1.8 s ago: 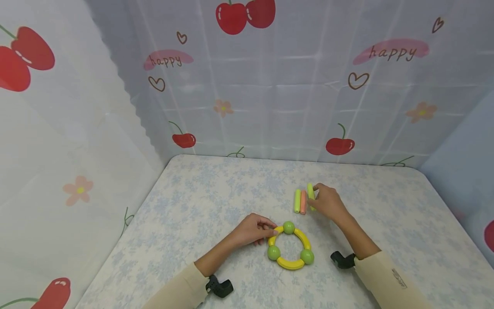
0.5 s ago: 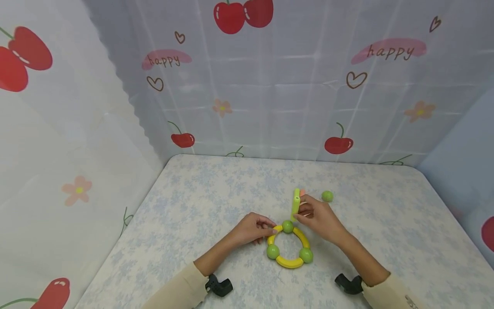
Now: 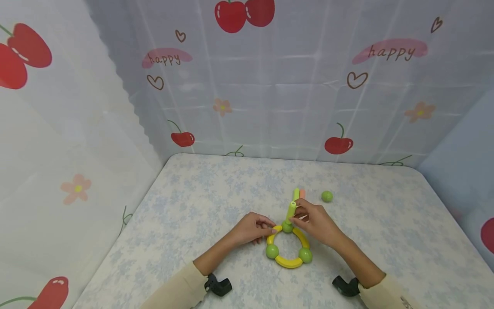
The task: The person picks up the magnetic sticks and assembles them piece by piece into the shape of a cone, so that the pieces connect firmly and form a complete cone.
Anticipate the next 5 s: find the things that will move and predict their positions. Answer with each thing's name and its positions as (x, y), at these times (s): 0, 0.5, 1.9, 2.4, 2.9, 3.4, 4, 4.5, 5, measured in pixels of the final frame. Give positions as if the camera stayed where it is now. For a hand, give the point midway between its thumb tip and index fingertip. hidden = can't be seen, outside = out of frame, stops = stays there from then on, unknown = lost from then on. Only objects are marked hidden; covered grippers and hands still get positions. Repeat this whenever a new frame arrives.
lime green magnetic stick: (291, 212) (291, 213) (299, 218) (304, 220) (307, 227) (307, 240) (300, 249) stops
left hand: (279, 230) (278, 233) (279, 241) (276, 240) (273, 229) (278, 225) (287, 224) (278, 227) (277, 227)
right hand: (292, 217) (292, 226) (298, 231) (303, 233) (310, 239) (313, 250) (309, 258) (311, 228) (306, 199)

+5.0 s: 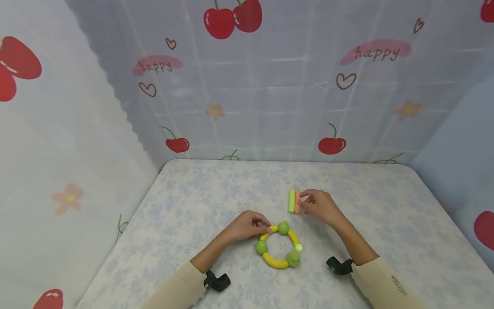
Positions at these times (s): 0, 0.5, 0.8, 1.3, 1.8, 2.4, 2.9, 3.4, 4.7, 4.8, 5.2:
pink magnetic stick: (297, 202) (297, 202) (297, 203) (298, 202) (300, 203) (293, 199) (286, 208) (285, 212) (284, 216) stops
left hand: (273, 229) (273, 230) (273, 230) (273, 230) (273, 229) (273, 230) (273, 229) (273, 229) (267, 241) stops
right hand: (301, 200) (300, 197) (300, 201) (302, 203) (303, 203) (294, 202) (289, 215) (287, 219) (289, 227) stops

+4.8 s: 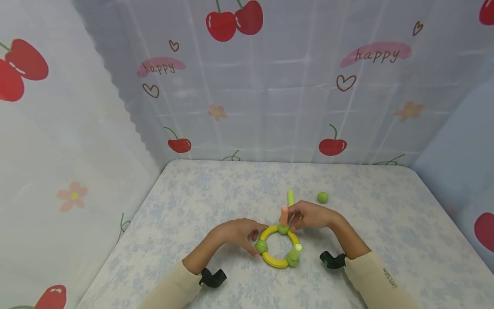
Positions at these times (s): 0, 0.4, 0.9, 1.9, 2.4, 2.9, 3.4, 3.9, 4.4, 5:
lime green magnetic stick: (296, 252) (296, 253) (290, 253) (266, 245) (260, 238) stops
pink magnetic stick: (284, 216) (284, 216) (289, 217) (299, 231) (298, 238) stops
left hand: (267, 242) (268, 241) (267, 237) (273, 224) (275, 224) (271, 226) stops
right hand: (289, 227) (288, 228) (294, 230) (307, 245) (305, 236) (295, 205) (294, 206) (296, 208) (293, 206) (287, 208)

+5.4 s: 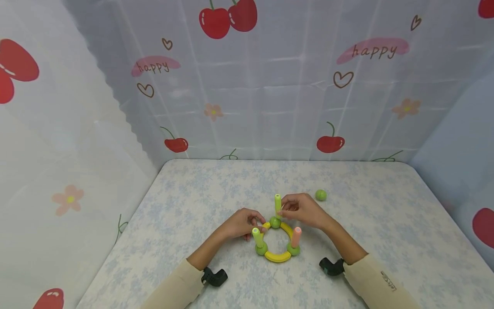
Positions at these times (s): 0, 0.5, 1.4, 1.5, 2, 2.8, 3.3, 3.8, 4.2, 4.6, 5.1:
green magnetic ball: (321, 195) (321, 195) (321, 195) (321, 195) (320, 196) (302, 197) (295, 194) (283, 195) (279, 197) stops
left hand: (269, 228) (269, 228) (269, 228) (269, 228) (269, 228) (269, 228) (269, 228) (269, 228) (269, 228) (263, 223) (259, 239)
right hand: (281, 213) (279, 216) (304, 194) (312, 191) (321, 196) (304, 198) (295, 194) (287, 195) (283, 197) stops

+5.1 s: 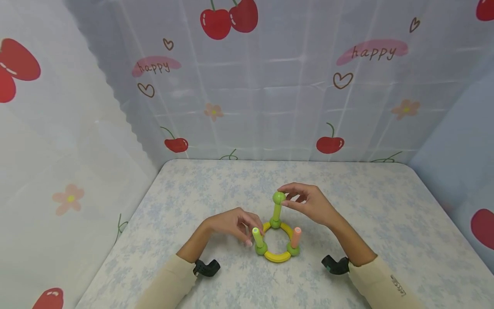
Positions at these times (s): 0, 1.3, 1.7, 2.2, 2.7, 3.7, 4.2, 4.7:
lime green magnetic stick: (258, 238) (265, 232) (266, 233) (266, 233) (266, 233) (269, 235) stops
green magnetic ball: (279, 197) (274, 212) (272, 216) (272, 216) (272, 216) (276, 219) stops
left hand: (259, 239) (269, 235) (269, 234) (269, 234) (269, 234) (272, 236) stops
right hand: (282, 198) (277, 214) (275, 217) (288, 217) (294, 238) (289, 238) stops

